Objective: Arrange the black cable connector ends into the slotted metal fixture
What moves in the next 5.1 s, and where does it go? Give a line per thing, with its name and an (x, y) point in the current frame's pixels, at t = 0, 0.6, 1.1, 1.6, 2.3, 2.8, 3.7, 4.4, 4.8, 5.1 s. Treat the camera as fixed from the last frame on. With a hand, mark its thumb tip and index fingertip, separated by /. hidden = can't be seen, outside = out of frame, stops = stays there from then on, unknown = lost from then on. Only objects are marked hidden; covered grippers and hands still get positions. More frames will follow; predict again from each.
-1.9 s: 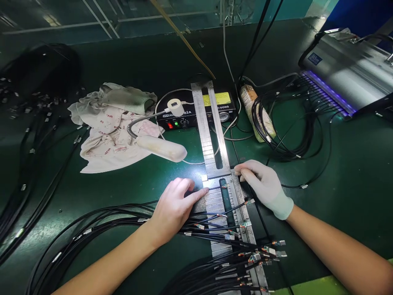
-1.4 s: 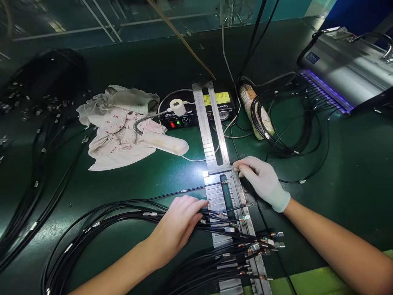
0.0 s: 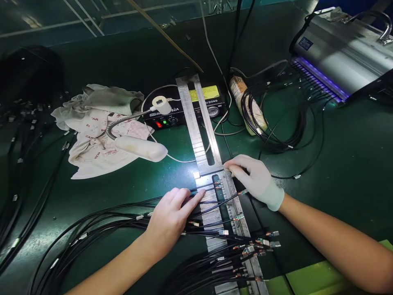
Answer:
black cable with metal connector: (228, 199) (214, 218) (206, 202) (209, 196) (212, 196) (215, 192) (210, 194) stops
left hand: (189, 203)/(203, 191) (202, 221)/(207, 213) (192, 215)/(202, 208) (196, 206)/(206, 202) (202, 216)/(216, 204) (207, 216)/(214, 204) (196, 229)/(204, 220) (185, 220)/(206, 210) (192, 218)/(205, 210) (191, 225)/(203, 208)
right hand: (232, 166)/(225, 169) (234, 204)/(228, 202) (245, 191)/(239, 192) (241, 182)/(236, 184) (243, 186)/(238, 188) (245, 188)/(239, 188) (244, 188)/(238, 189) (243, 186)/(238, 187) stops

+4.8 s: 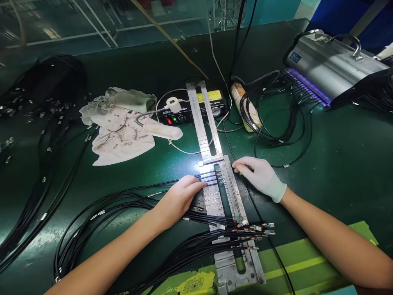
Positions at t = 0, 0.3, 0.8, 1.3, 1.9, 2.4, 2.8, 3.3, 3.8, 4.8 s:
black cable with metal connector: hidden hidden hidden (185, 220) (189, 205) (215, 199) (212, 193) (212, 190) (212, 189) (217, 193)
left hand: (197, 191)/(208, 186) (195, 199)/(205, 186) (213, 194)/(224, 186) (178, 226)/(184, 221) (180, 210)/(181, 212) (203, 205)/(211, 198) (198, 203)/(207, 196) (193, 200)/(206, 191) (196, 198)/(208, 189) (215, 210)/(217, 203)

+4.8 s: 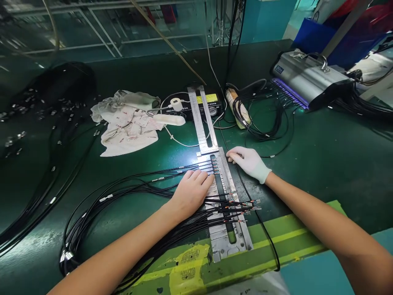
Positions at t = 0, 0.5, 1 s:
black cable with metal connector: hidden (207, 190) (208, 178)
left hand: (209, 186)/(212, 181) (195, 193)/(196, 196) (197, 188)/(205, 182)

